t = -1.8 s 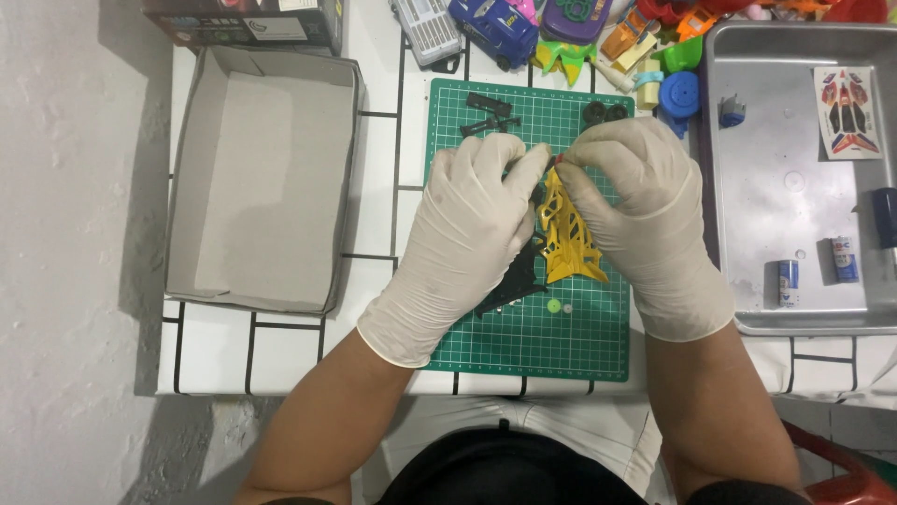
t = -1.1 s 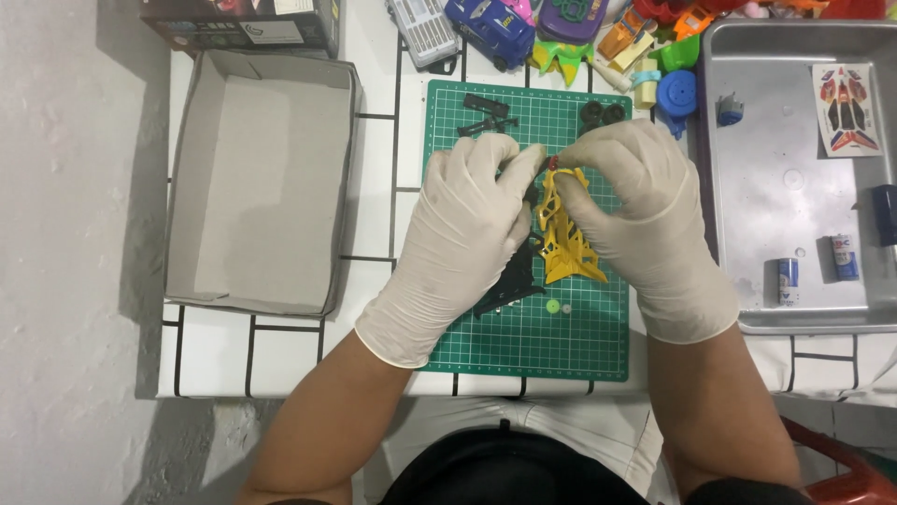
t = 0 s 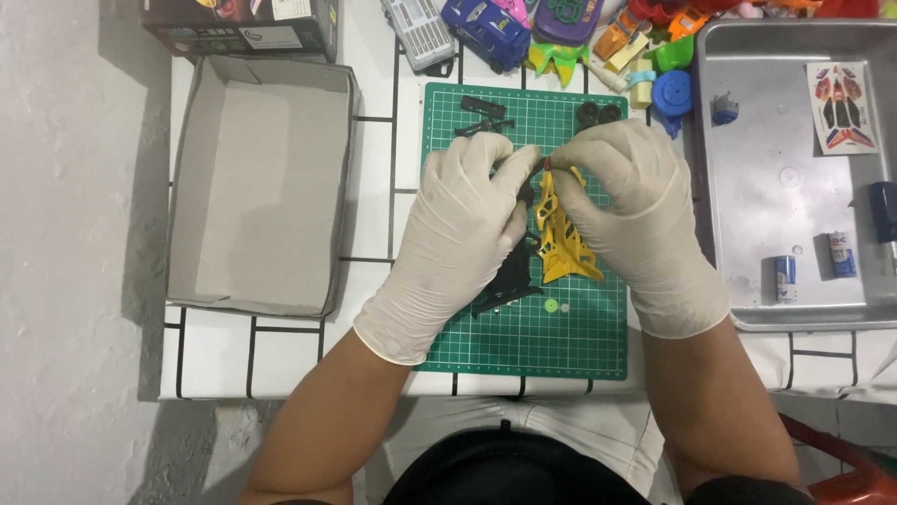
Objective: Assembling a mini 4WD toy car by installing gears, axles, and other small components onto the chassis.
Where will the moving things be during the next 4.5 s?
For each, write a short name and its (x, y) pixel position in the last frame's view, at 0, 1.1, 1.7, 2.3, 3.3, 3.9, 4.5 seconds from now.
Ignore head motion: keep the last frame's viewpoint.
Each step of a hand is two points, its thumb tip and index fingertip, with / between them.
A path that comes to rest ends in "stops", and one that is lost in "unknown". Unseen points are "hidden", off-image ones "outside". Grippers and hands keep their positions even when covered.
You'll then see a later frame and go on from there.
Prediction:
black toy car chassis: (509, 244) (497, 226) (500, 223) (501, 223) (502, 231) stops
left hand: (502, 197)/(524, 152) (505, 191)/(508, 148) (511, 187)/(511, 143) (513, 191)/(514, 145) (441, 234)/(441, 230) (439, 239)/(438, 245) (551, 152)/(557, 142)
right hand: (565, 159)/(560, 160) (610, 146)/(596, 120) (605, 147)/(594, 124) (604, 146)/(592, 127) (604, 138)/(605, 143) (607, 139)/(601, 137) (580, 158)/(577, 150)

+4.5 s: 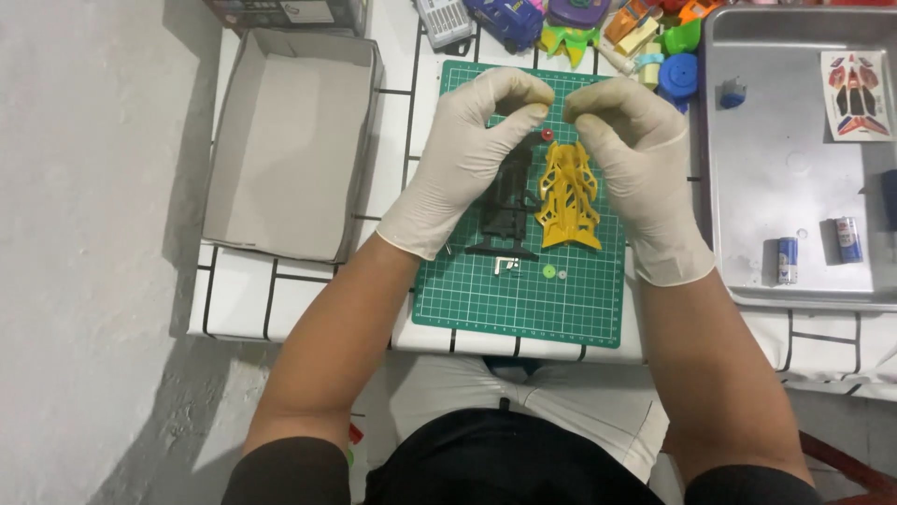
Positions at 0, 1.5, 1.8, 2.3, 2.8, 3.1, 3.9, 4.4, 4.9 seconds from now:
black toy car chassis: (507, 196) (507, 196) (507, 196) (507, 196) (507, 196) (507, 196) (500, 182) (504, 168) (508, 172)
red guide roller: (547, 135) (547, 135) (547, 135) (547, 135) (547, 135) (547, 135) (547, 135) (560, 109) (558, 106)
tiny silver screw: hidden (536, 144) (538, 142) (538, 143) (537, 144) (546, 138) (553, 131) (566, 124) (573, 123)
left hand: (547, 108)/(552, 99) (534, 142)/(539, 110) (534, 139)/(541, 102) (534, 139)/(544, 101) (534, 139)/(542, 101) (498, 112)/(520, 86) (499, 156)/(483, 112) (510, 141)/(516, 97) (508, 141)/(515, 83)
right hand: (574, 115)/(572, 108) (534, 149)/(539, 140) (542, 146)/(543, 141) (538, 147)/(544, 137) (537, 145)/(541, 140) (552, 135)/(552, 135) (563, 129)/(560, 129) (577, 123)/(578, 122) (579, 123)/(582, 120)

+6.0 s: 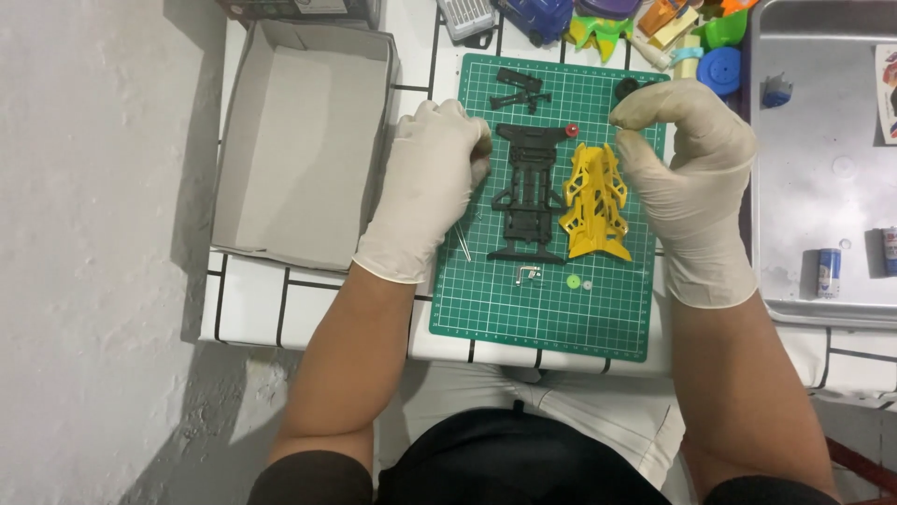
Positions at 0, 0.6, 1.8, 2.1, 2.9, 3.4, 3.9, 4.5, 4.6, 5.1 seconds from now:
red guide roller: (572, 129) (572, 129) (572, 129) (572, 129) (572, 129) (572, 129) (572, 129) (584, 147) (583, 147) (576, 132)
left hand: (473, 162)/(479, 165) (478, 164)/(478, 164) (494, 121)/(508, 124) (496, 123)/(509, 124) (493, 118)/(506, 121) (492, 119)/(505, 123) (499, 120)/(509, 127) (527, 148)/(512, 121) (535, 158)/(511, 131) (531, 158)/(502, 134)

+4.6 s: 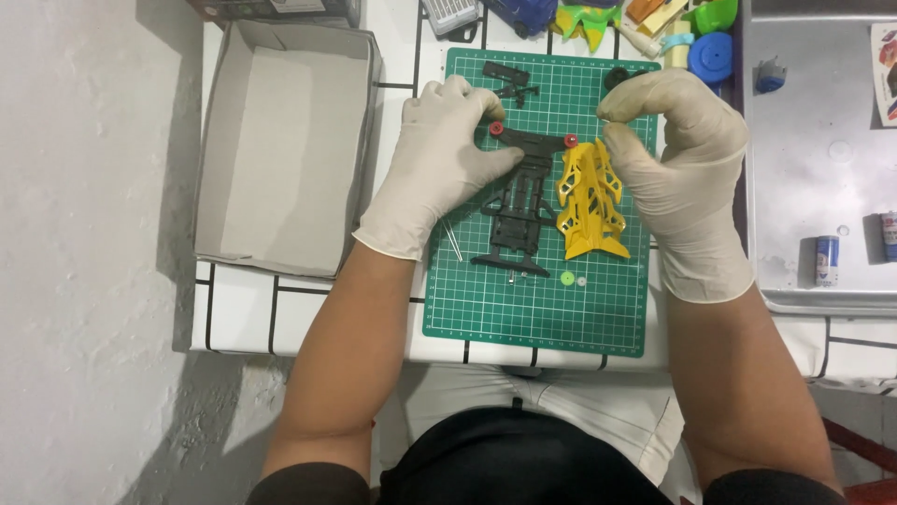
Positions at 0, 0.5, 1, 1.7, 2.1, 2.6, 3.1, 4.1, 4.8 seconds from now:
black toy car chassis: (520, 201) (521, 193) (517, 164) (538, 180) (548, 186) (547, 180) stops
red guide roller: (570, 142) (562, 127) (570, 93) hidden hidden hidden hidden hidden hidden
red guide roller: (496, 128) (486, 126) (479, 94) (537, 112) (557, 127) (567, 138) stops
tiny silver screw: (603, 121) (600, 121) (594, 126) (593, 139) (568, 144) (572, 141) (576, 142) (575, 143) hidden
left hand: (524, 153)/(499, 126) (520, 153)/(490, 130) (510, 130)/(498, 92) (556, 143)/(558, 115) (572, 154)/(571, 112) (574, 159)/(576, 117) stops
right hand: (616, 119)/(614, 119) (616, 123)/(610, 118) (606, 125)/(602, 123) (605, 127)/(607, 132) (578, 135)/(580, 135) (580, 127)/(584, 132) (584, 123)/(588, 131) (576, 137)/(603, 130) (581, 120)/(583, 135)

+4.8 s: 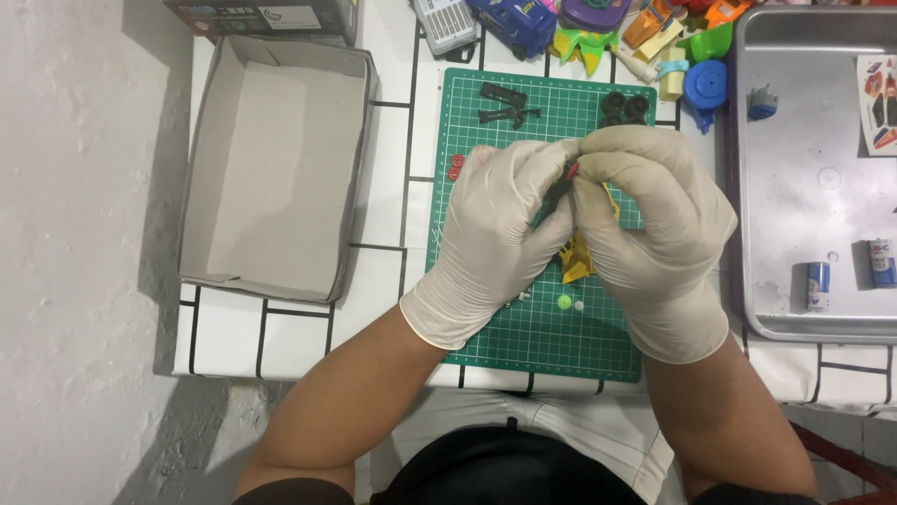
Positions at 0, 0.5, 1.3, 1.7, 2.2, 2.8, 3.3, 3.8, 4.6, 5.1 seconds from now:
black toy car chassis: (551, 208) (551, 209) (522, 207) (521, 214) (516, 213) stops
red guide roller: (572, 170) (575, 169) (493, 127) (491, 134) (485, 139) stops
red guide roller: (457, 161) (457, 161) (457, 161) (457, 161) (457, 161) (500, 166) (549, 172) (552, 187) (545, 286) (544, 286)
left hand: (572, 182)/(578, 146) (569, 183)/(577, 147) (524, 155)/(489, 126) (522, 165)/(484, 150) (442, 144)/(442, 153) (450, 165)/(458, 162) (550, 171)/(544, 160) (550, 187)/(543, 171) (510, 277)/(546, 183) (511, 275)/(547, 181)
right hand: (584, 152)/(585, 167) (585, 156)/(588, 166) (571, 169)/(571, 125) (524, 244)/(528, 153) (518, 239)/(523, 165) (539, 187)/(562, 161) (549, 174)/(554, 162) (545, 182)/(555, 170) (548, 284)/(553, 279) (545, 280)/(552, 275)

